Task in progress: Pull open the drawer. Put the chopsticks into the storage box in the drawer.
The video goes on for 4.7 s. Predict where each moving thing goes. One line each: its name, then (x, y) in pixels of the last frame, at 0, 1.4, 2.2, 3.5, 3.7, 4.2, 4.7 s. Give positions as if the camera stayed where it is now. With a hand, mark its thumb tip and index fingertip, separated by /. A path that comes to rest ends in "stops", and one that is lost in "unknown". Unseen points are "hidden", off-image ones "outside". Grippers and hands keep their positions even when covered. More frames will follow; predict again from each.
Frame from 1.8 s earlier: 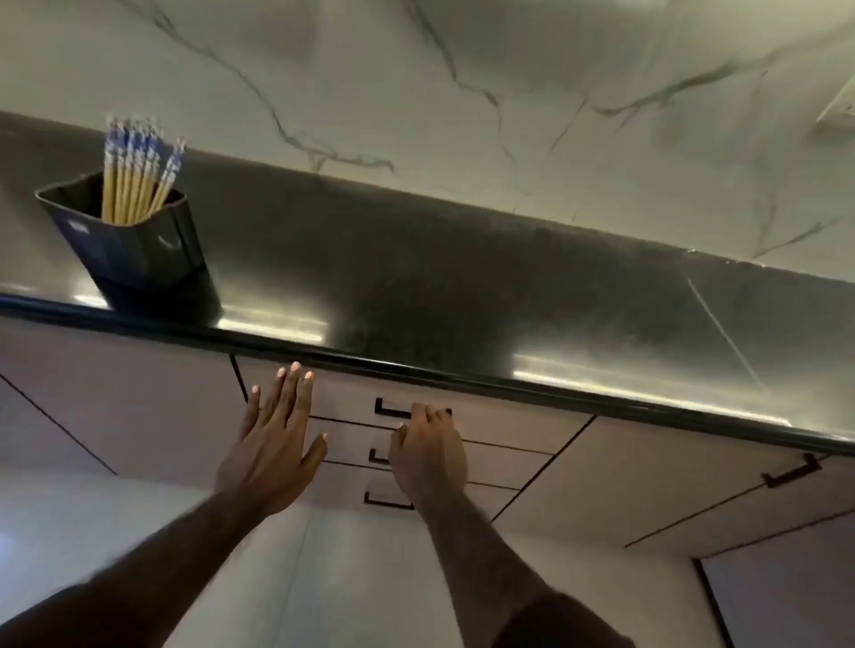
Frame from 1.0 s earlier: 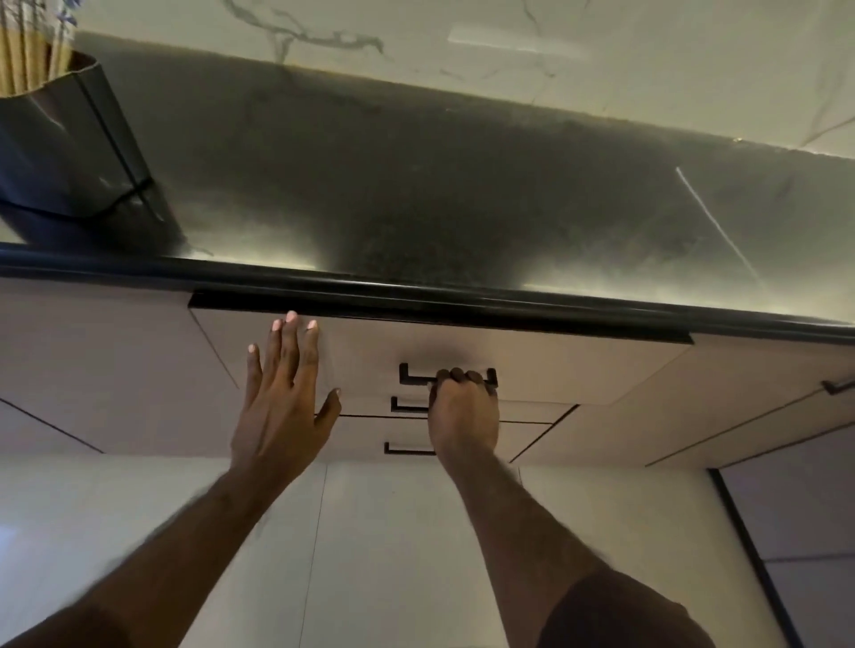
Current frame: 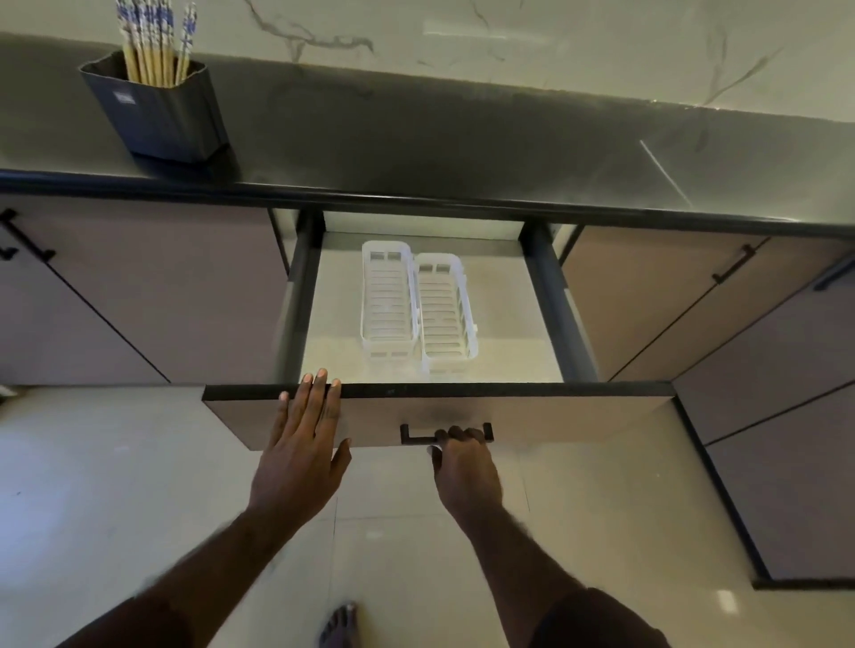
bunch of blue-patterned wooden chopsticks: (182, 72) (182, 72) (186, 75) outside (204, 84) (389, 291) (378, 322)
left hand: (346, 443)/(334, 385) (30, 48)/outside (125, 30)/outside outside (195, 45)/(208, 46) (396, 271)/(394, 267) (386, 311)/(394, 287)
right hand: (427, 446)/(434, 436) (57, 3)/(89, 5) (175, 28)/(181, 26) outside (210, 115)/(214, 110) (393, 315)/(378, 307) (379, 329)/(368, 336)

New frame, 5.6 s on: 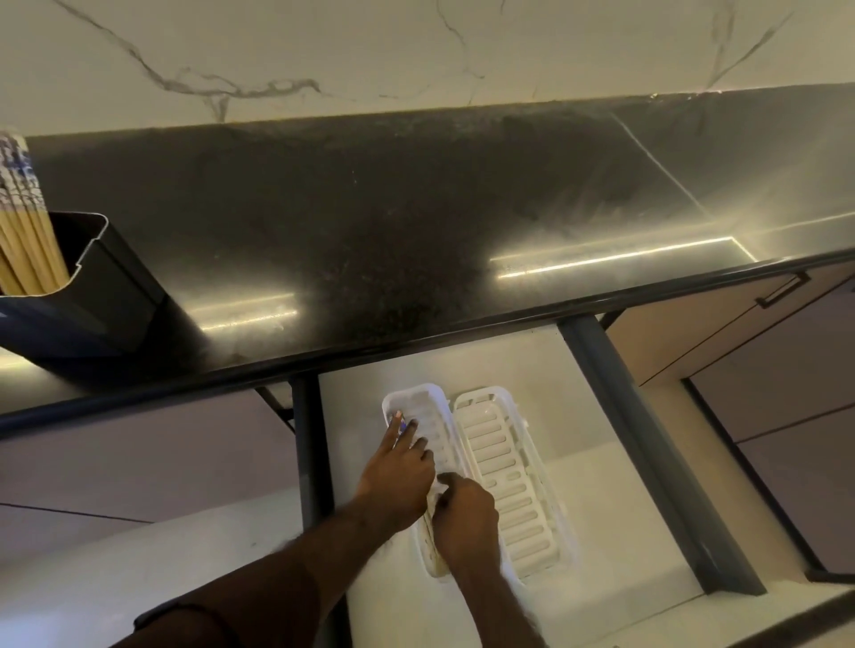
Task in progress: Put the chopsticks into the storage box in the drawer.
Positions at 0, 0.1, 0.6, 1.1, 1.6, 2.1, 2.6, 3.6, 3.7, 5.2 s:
bunch of blue-patterned wooden chopsticks: hidden hidden hidden outside outside outside (23, 204) (430, 488) (430, 491) (311, 476)
left hand: (436, 479)/(431, 446) (436, 460)/(437, 427) (175, 224)/(182, 186) outside outside outside (55, 51)/(110, 45) (434, 475)/(429, 429) (434, 480)/(434, 436) (241, 245)/(247, 190)
right hand: (439, 488)/(436, 479) (442, 458)/(439, 452) (237, 247)/(239, 223) outside/(12, 153) (0, 180)/(8, 167) outside (187, 332)/(188, 324) (439, 506)/(448, 505) (442, 510)/(449, 505) (294, 226)/(305, 206)

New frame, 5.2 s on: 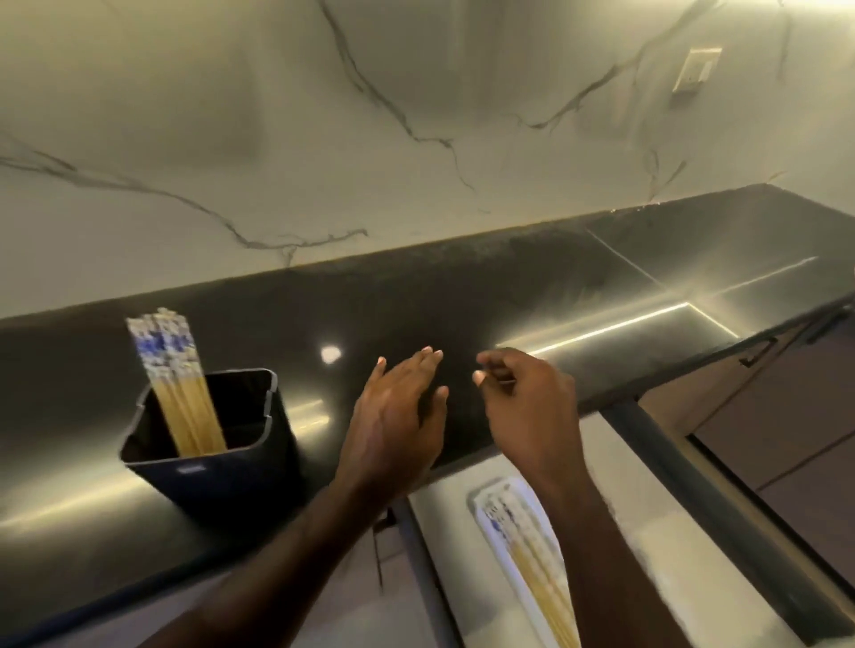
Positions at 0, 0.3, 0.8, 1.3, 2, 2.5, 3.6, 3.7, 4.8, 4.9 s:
bunch of blue-patterned wooden chopsticks: hidden hidden (174, 390) (188, 389) (156, 334) (267, 302) (564, 572) (559, 575) stops
left hand: (440, 389)/(436, 348) (252, 352)/(246, 306) (130, 375)/(122, 328) (136, 372)/(128, 327) (141, 299)/(158, 267) (245, 240)/(267, 224) (562, 557)/(551, 540) (560, 554)/(547, 526) (542, 562)/(530, 527) (548, 554)/(537, 524)
right hand: (480, 371)/(478, 354) (266, 333)/(263, 318) (157, 381)/(178, 365) (187, 377)/(187, 363) (167, 336)/(156, 309) (279, 375)/(277, 367) (584, 628)/(595, 632) (574, 621)/(586, 616) (558, 602)/(562, 575) (568, 573)/(568, 555)

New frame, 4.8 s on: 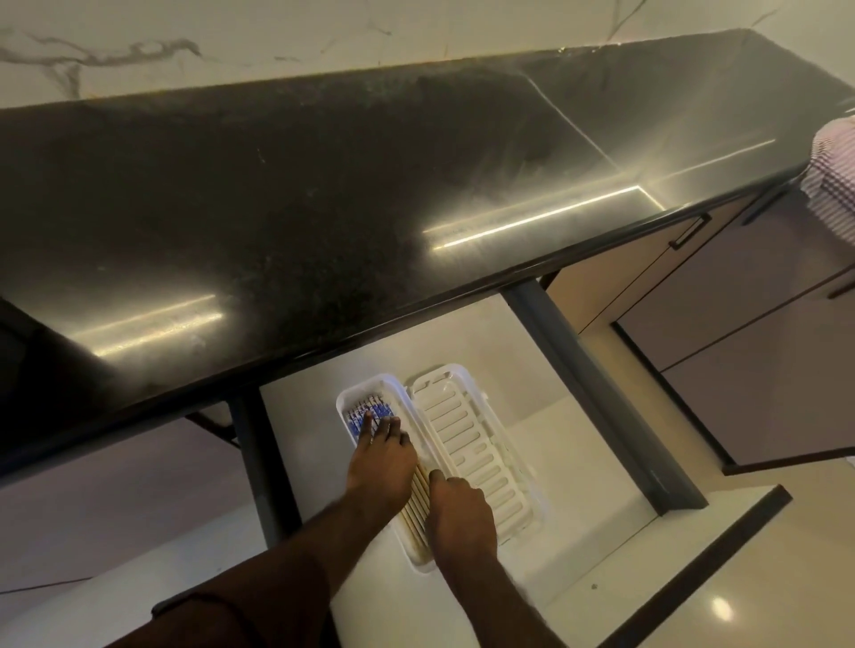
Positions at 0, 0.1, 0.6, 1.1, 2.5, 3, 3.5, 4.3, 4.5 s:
bunch of blue-patterned wooden chopsticks: hidden hidden hidden hidden outside (58, 270) (532, 423) (481, 457) (471, 465)
left hand: (408, 462)/(402, 426) (411, 455)/(406, 424) (188, 247)/(178, 178) outside unknown
right hand: (413, 503)/(426, 474) (422, 476)/(430, 456) (235, 219)/(253, 183) outside outside (159, 393)/(181, 390) (547, 506)/(539, 507) (493, 499)/(501, 495) (486, 505)/(497, 499)

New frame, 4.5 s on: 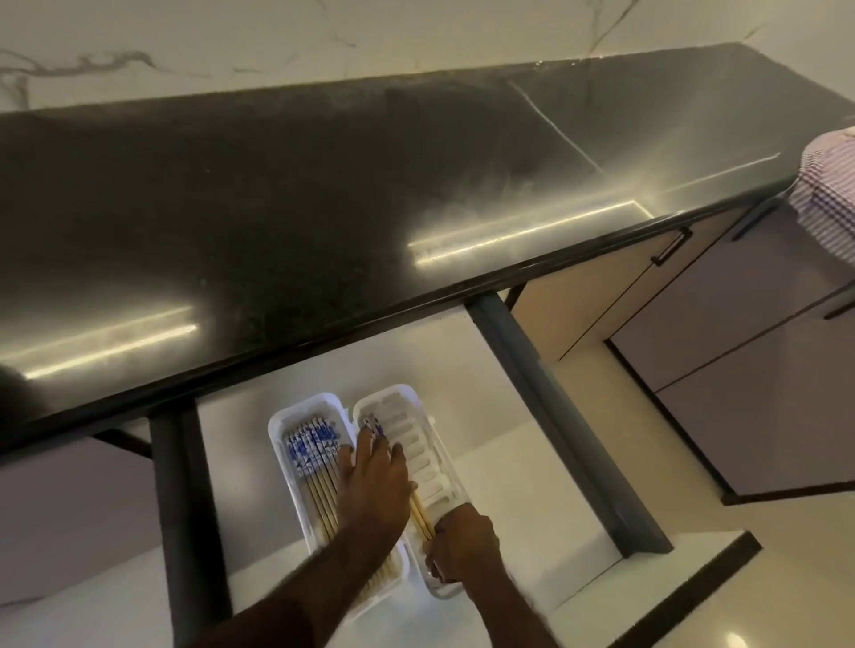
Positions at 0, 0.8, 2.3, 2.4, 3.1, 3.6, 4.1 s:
bunch of blue-patterned wooden chopsticks: (410, 497) (407, 515) stops
right hand: (425, 542)/(440, 534) (432, 520)/(435, 507) outside outside outside outside outside

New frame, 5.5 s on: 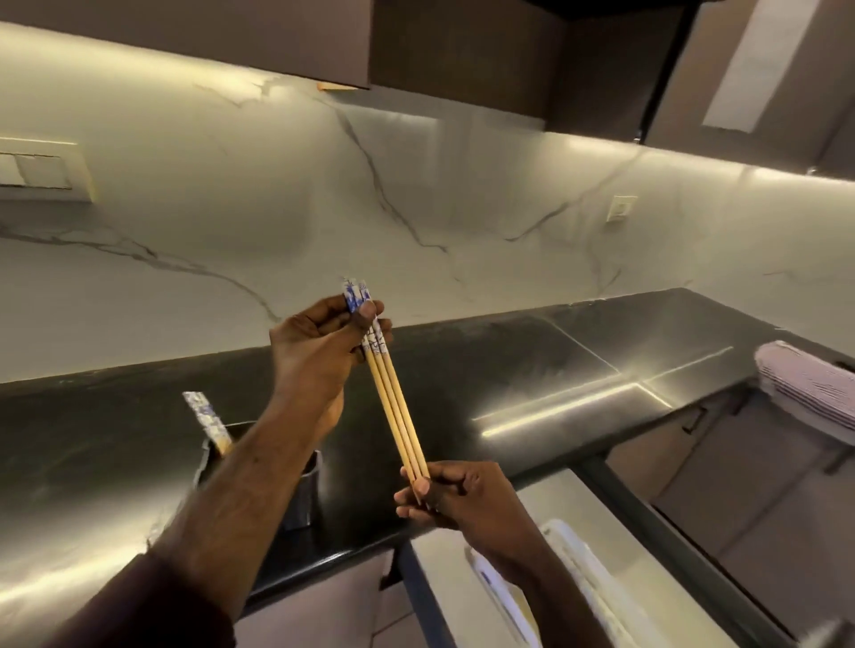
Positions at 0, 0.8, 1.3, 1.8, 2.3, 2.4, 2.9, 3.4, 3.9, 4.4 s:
bunch of blue-patterned wooden chopsticks: (389, 393) (785, 566) (658, 587) (605, 614) (597, 616) (597, 616) (597, 616) (597, 616) hidden hidden
left hand: (374, 312)/(370, 296) (775, 506)/(764, 490) (633, 553)/(630, 552) (601, 590)/(578, 566) (598, 600)/(575, 572) (596, 605)/(574, 576) (608, 584)/(589, 560) (695, 531)/(667, 484) (463, 551)/(434, 492) (218, 464)/(219, 432)
right hand: (416, 480)/(402, 472) outside (691, 639)/outside outside (630, 633)/(633, 636) (625, 633)/(616, 630) (643, 617)/(632, 606) (724, 530)/(700, 504) (488, 537)/(463, 513) (243, 472)/(235, 456)

